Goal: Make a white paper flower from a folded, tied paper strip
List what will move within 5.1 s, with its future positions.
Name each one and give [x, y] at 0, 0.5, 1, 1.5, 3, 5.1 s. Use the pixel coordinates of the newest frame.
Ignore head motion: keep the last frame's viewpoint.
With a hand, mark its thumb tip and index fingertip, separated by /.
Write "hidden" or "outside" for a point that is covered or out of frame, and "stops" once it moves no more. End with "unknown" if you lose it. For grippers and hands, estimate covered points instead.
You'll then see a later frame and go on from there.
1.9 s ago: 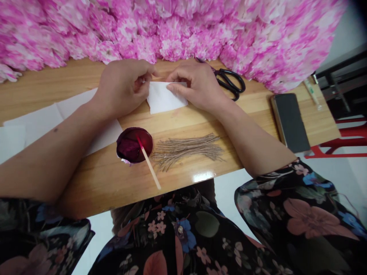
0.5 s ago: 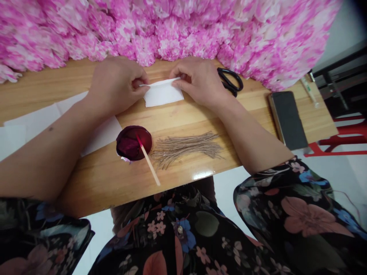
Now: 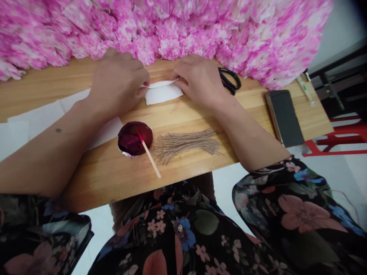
white tissue paper strip: [163, 92] [164, 93] [163, 81] [162, 83] [161, 90] [161, 92]
left hand: [144, 81]/[148, 91] [150, 88]/[151, 97] [147, 83]/[145, 80] [145, 76]/[147, 80] [153, 88]/[154, 90] [149, 88]/[146, 97]
right hand: [169, 84]/[171, 85] [172, 87]/[173, 90] [172, 79]/[175, 81] [180, 77]/[176, 81] [164, 91]/[167, 89] [173, 90]/[174, 95]

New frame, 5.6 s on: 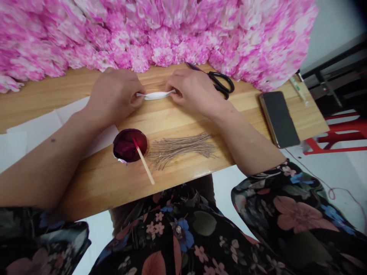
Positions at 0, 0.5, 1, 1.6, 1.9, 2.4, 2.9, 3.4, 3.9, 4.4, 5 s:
white tissue paper strip: [157, 95] [155, 83] [156, 89] [153, 96] [155, 96] [156, 95] [155, 97] [153, 93] stops
left hand: [142, 94]/[143, 96] [141, 84]/[138, 77] [145, 90]/[143, 89] [150, 96]/[150, 94] [152, 98]/[152, 95] [151, 98]/[153, 95] [150, 98]/[152, 95] [135, 84]/[142, 83] [141, 87]/[144, 86] [140, 89]/[142, 91] [145, 94]/[146, 97]
right hand: [174, 92]/[168, 94] [169, 83]/[167, 75] [166, 88]/[165, 85] [164, 97]/[161, 97] [162, 100]/[155, 93] [159, 102]/[152, 82] [159, 101]/[153, 95] [160, 94]/[159, 95] [160, 96]/[156, 94] [161, 96]/[161, 96] [168, 90]/[167, 91]

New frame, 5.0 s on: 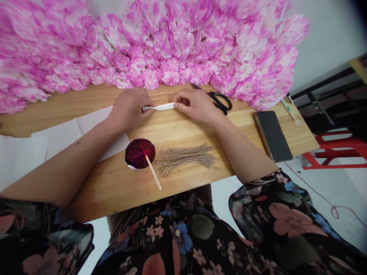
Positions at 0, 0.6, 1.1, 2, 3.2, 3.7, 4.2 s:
right hand: [173, 105]/[173, 105] [174, 103]/[171, 100] [172, 102]/[172, 103] [175, 112]/[172, 110] [172, 117]/[171, 117] [175, 110]/[169, 105] [163, 111]/[160, 108]

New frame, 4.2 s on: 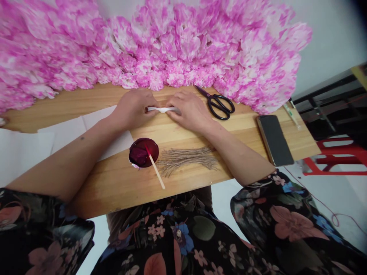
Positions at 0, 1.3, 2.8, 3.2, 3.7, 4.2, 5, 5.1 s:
left hand: [158, 109]/[160, 109] [152, 105]/[151, 105] [151, 101]/[152, 102] [155, 107]/[154, 107] [154, 106]/[152, 107] [154, 104]/[153, 102] [160, 110]/[160, 107] [160, 110]/[160, 108]
right hand: [167, 112]/[164, 109] [168, 110]/[165, 109] [167, 111]/[164, 111] [167, 111]/[165, 106] [172, 108]/[168, 107] [171, 110]/[165, 108] [193, 74]/[173, 71] [189, 77]/[171, 72]

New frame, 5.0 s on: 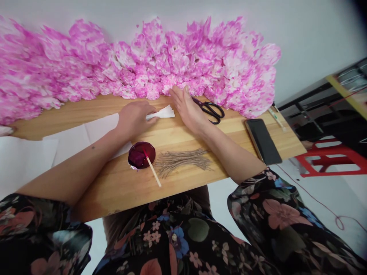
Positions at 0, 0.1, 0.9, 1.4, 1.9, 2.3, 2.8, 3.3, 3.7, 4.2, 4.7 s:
single piece of brown twine: hidden hidden hidden hidden hidden hidden [185, 149] [184, 148] [188, 140] [182, 143] [181, 144]
right hand: [184, 86]/[167, 83] [181, 88]/[165, 84] [164, 117]/[159, 114] [164, 116]/[162, 117] [177, 117]/[177, 121] [189, 151]/[188, 155] [189, 149]/[180, 150] [187, 149]/[187, 150] [187, 141]/[190, 142] [183, 145]/[185, 147] [183, 146]/[183, 150]

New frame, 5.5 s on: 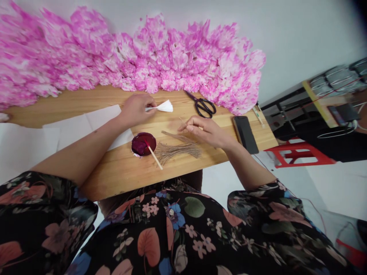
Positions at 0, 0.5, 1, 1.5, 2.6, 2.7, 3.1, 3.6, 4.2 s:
white tissue paper strip: [162, 107] [163, 108] [162, 108] [162, 107] [160, 91] [161, 91] [164, 95] [163, 96] [162, 97]
single piece of brown twine: [183, 125] [182, 130] [179, 134] [195, 111] [151, 98] [153, 98] stops
left hand: [155, 109]/[154, 110] [156, 109]/[155, 110] [155, 109]/[155, 110] [156, 109]/[155, 110] [149, 98]/[151, 100] [149, 98]/[151, 101] [151, 98]/[153, 102] [156, 95]/[153, 100] [155, 94]/[152, 99]
right hand: [185, 128]/[187, 134] [180, 135]/[184, 136] [180, 141]/[185, 143] [189, 115]/[191, 120] [147, 95]/[153, 102] [148, 96]/[153, 101] [151, 96]/[155, 100] [151, 98]/[156, 101] [153, 100]/[158, 100]

